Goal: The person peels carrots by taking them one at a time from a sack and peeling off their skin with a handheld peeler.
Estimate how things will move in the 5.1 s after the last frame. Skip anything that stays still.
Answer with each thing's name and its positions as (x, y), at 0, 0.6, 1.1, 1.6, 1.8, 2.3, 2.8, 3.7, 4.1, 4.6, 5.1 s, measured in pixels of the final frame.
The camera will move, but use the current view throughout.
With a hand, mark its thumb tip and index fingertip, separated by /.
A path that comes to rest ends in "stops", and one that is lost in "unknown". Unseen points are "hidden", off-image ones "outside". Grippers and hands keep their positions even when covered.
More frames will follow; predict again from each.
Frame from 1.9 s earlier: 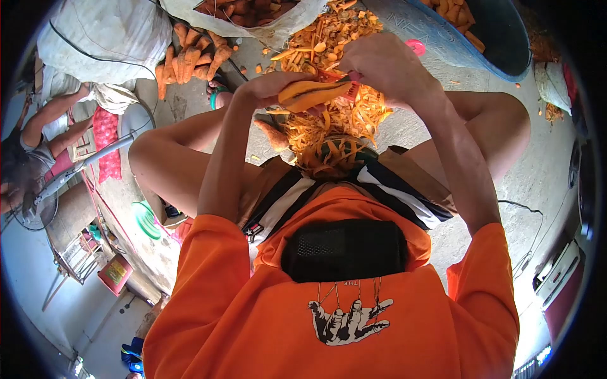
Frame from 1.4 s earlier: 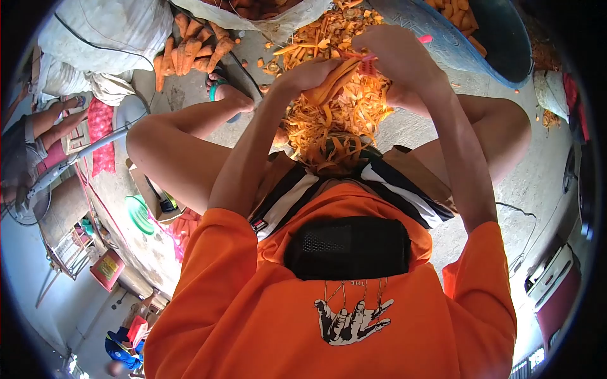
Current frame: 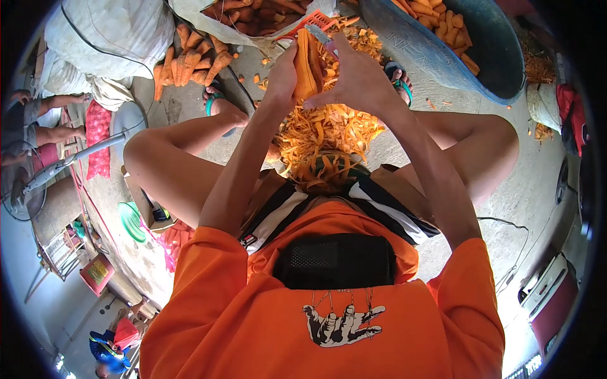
pink-handled knife: (328, 44) (320, 59) (311, 71) (308, 82) (307, 86) (344, 61) (307, 61) (351, 21) (363, 18) (528, 48) (519, 43)
red plastic peeler: (311, 24) (298, 25) (288, 22) (267, 27) (248, 31) (253, 21) (251, 18) (284, 25) (354, 48) (513, 22) (513, 40)
long grooved peeled carrot: (307, 66) (300, 68) (289, 63) (277, 62) (271, 62) (266, 56) (268, 55) (293, 68) (340, 98) outside hidden
left hand: (291, 42)/(314, 49) (283, 45)/(305, 53) (271, 41)/(293, 48) (258, 44)/(278, 47) (247, 50)/(266, 47) (243, 38)/(263, 40) (248, 42)/(265, 35) (270, 47)/(292, 51) (330, 64)/(351, 81) outside (282, 30)/(297, 20)
right hand: (311, 106)/(334, 42) (297, 108)/(325, 61) (287, 104)/(324, 83) (283, 97)/(318, 91) (280, 94)/(312, 98) (324, 79)/(349, 70) (282, 89)/(316, 70) (346, 31)/(347, 18) (356, 25)/(355, 25) (533, 31)/(521, 22) (527, 37)/(520, 34)

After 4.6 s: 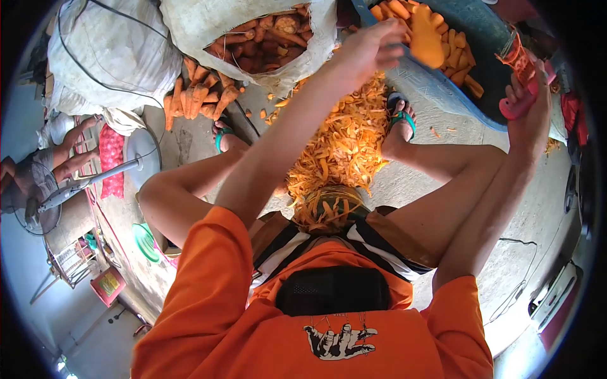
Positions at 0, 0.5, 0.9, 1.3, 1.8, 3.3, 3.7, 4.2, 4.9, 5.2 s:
pink-handled knife: (531, 87) (522, 76) (520, 78) (523, 80) (509, 38) (484, 41) (481, 43) (482, 26) (469, 26) (471, 31)
red plastic peeler: (517, 57) (516, 74) (516, 81) (514, 82) (473, 36) (463, 53) (458, 54) (445, 40) (433, 46) (440, 51)
slender unpeeled carrot: hidden hidden hidden (271, 38) (252, 85) (261, 102) stops
large curved unpeeled carrot: hidden hidden hidden hidden hidden hidden (292, 50) (262, 17) (205, 103) (196, 97)
left hand: (386, 24)/(400, 34) (284, 66)/(298, 55) (288, 61)/(295, 58) (274, 43)/(264, 24) (225, 93)/(244, 95) (293, 57)/(296, 55) (289, 54)/(297, 47) (244, 14)/(235, 3) (190, 99)/(204, 95) (257, 106)/(245, 107)
right hand: (538, 68)/(525, 55) (531, 70)/(524, 64) (420, 82)/(420, 83) (409, 82)/(410, 85) (495, 30)/(482, 22) (476, 37)/(477, 36) (470, 34)/(475, 36) (460, 25)/(461, 20) (448, 33)/(448, 23) (450, 40)/(451, 32)

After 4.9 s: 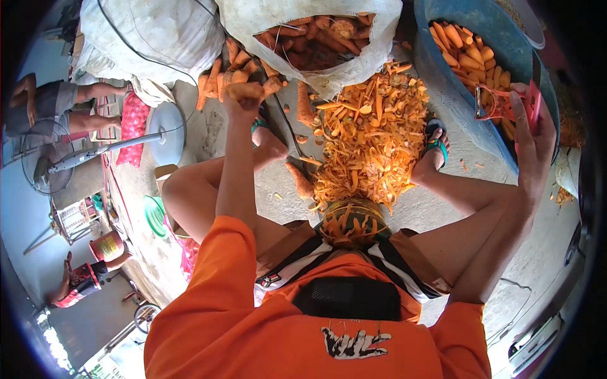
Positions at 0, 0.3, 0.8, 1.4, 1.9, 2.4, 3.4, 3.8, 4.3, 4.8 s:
pink-handled knife: (534, 97) (533, 98) (530, 91) (527, 99) (526, 88) (526, 103) (519, 95) (510, 111) (505, 131) (496, 113)
red plastic peeler: (498, 104) (500, 107) (497, 99) (498, 111) (494, 102) (497, 112) (490, 104) (480, 117) (477, 142) (468, 122)
slender unpeeled carrot: (304, 104) (304, 104) (291, 110) (239, 124) stops
tapered unpeeled carrot: (301, 181) (301, 181) (301, 181) (295, 172) (263, 113) (236, 96) stops
large thick unpeeled carrot: (343, 27) (343, 27) (343, 27) (343, 27) (343, 27) (343, 27) (347, 50) (374, 85) (320, 101) (232, 81)
left hand: (232, 86)/(247, 83) (299, 104)/(286, 103) (287, 102)/(285, 112) (312, 173)/(290, 173) (257, 100)/(264, 105) (293, 45)/(285, 46) (342, 53)/(339, 61) (346, 76)/(383, 89) (301, 96)/(339, 97) (223, 71)/(235, 70)
right hand: (516, 98)/(516, 86) (513, 101)/(514, 91) (507, 92)/(509, 82) (508, 101)/(512, 86) (510, 94)/(513, 83) (511, 104)/(513, 94) (505, 95)/(506, 87) (496, 107)/(499, 94) (493, 132)/(498, 117) (484, 110)/(486, 96)

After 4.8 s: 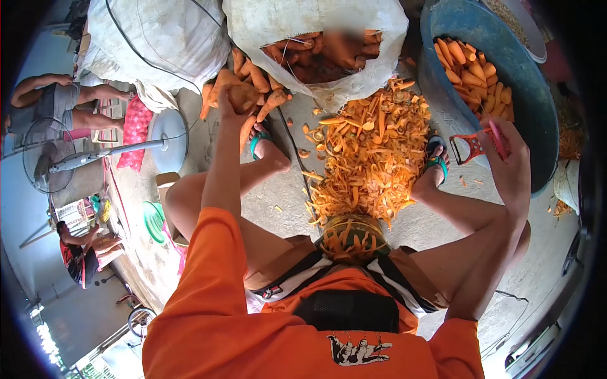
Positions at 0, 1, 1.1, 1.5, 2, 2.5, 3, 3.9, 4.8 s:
pink-handled knife: (497, 137) (503, 132) (504, 132) (504, 137) (412, 154) (383, 161) (442, 134) (455, 142) (417, 176)
red plastic peeler: (469, 146) (482, 135) (484, 135) (481, 142) (394, 189) (373, 195) (423, 159) (433, 140) (390, 178)
large thick unpeeled carrot: (237, 93) (243, 76) stops
short stubby carrot: hidden (359, 49) (358, 49) (328, 42) (352, 129) (357, 154) (344, 156) (358, 180) (361, 184)
left hand: (229, 84)/(242, 82) (360, 64)/(366, 53) (361, 63)/(365, 51) (324, 47)/(330, 49) (368, 149)/(356, 121) (369, 171)/(358, 146) (340, 137)/(352, 133) (357, 157)/(375, 161) (358, 154)/(376, 159)
right hand: (486, 135)/(489, 121) (495, 130)/(497, 119) (498, 130)/(500, 120) (499, 133)/(501, 123) (412, 163)/(417, 148) (388, 176)/(390, 158) (425, 142)/(434, 141) (415, 141)/(426, 129) (383, 172)/(393, 155)

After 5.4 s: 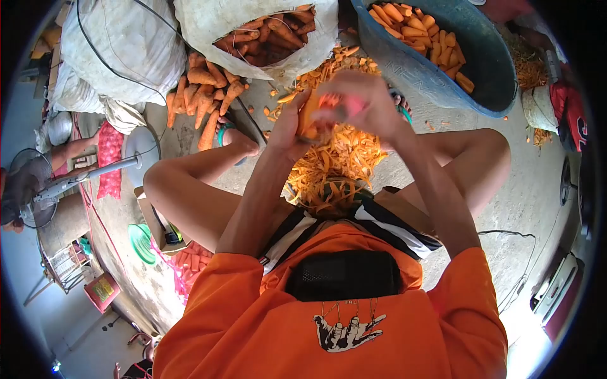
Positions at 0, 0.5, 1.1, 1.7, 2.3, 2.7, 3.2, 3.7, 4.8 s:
pink-handled knife: (353, 106) (375, 65) (366, 79) (387, 52) (362, 80) (375, 62) (380, 60) (358, 89) (394, 46)
red plastic peeler: (327, 109) (352, 71) (341, 89) (365, 56) (336, 88) (352, 66) (357, 63) (328, 96) (368, 51)
left hand: (307, 90)/(325, 93) (302, 92)/(322, 97) (303, 90)/(318, 90) (300, 95)/(315, 95) (298, 93)/(317, 93) (297, 92)/(316, 93) (291, 83)/(314, 87) (297, 82)/(319, 84) (298, 85)/(320, 87)
right hand: (327, 97)/(336, 79) (341, 69)/(348, 58) (335, 79)/(338, 70) (343, 61)/(350, 55) (325, 100)/(330, 84) (336, 75)/(342, 69) (338, 67)/(344, 60) (320, 106)/(324, 80) (344, 59)/(351, 52)

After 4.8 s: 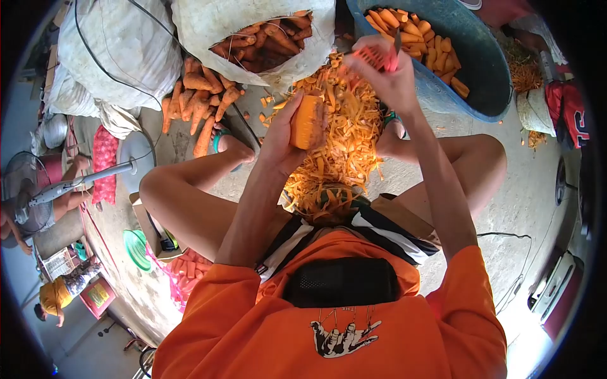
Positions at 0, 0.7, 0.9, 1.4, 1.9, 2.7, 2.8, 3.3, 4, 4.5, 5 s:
pink-handled knife: (394, 55) (389, 59) (361, 94) (388, 56) (366, 99) (366, 94) (361, 90) (366, 75) (375, 84) (382, 59) (342, 89)
red plastic peeler: (368, 60) (367, 62) (334, 102) (366, 61) (337, 105) (338, 102) (336, 99) (344, 80) (349, 91) (367, 63) (342, 121)
short stubby carrot: (307, 122) (310, 123) (312, 125) (308, 126) (312, 123) (312, 126) (314, 131) (315, 125) (315, 125) (321, 132) (303, 98)
left hand: (296, 93)/(318, 95) (299, 96)/(321, 100) (301, 99)/(321, 104) (297, 99)/(317, 103) (301, 97)/(322, 100) (303, 99)/(324, 103) (303, 103)/(322, 108) (300, 101)/(320, 104) (302, 101)/(323, 104) (319, 112)/(329, 114) (302, 93)/(317, 94)
right hand: (344, 67)/(350, 60) (348, 63)/(355, 60) (327, 104)/(327, 89) (347, 67)/(354, 58) (326, 106)/(335, 92) (326, 99)/(335, 94) (326, 97)/(334, 91) (331, 88)/(334, 74) (335, 93)/(342, 83) (355, 66)/(364, 62) (341, 98)/(344, 86)

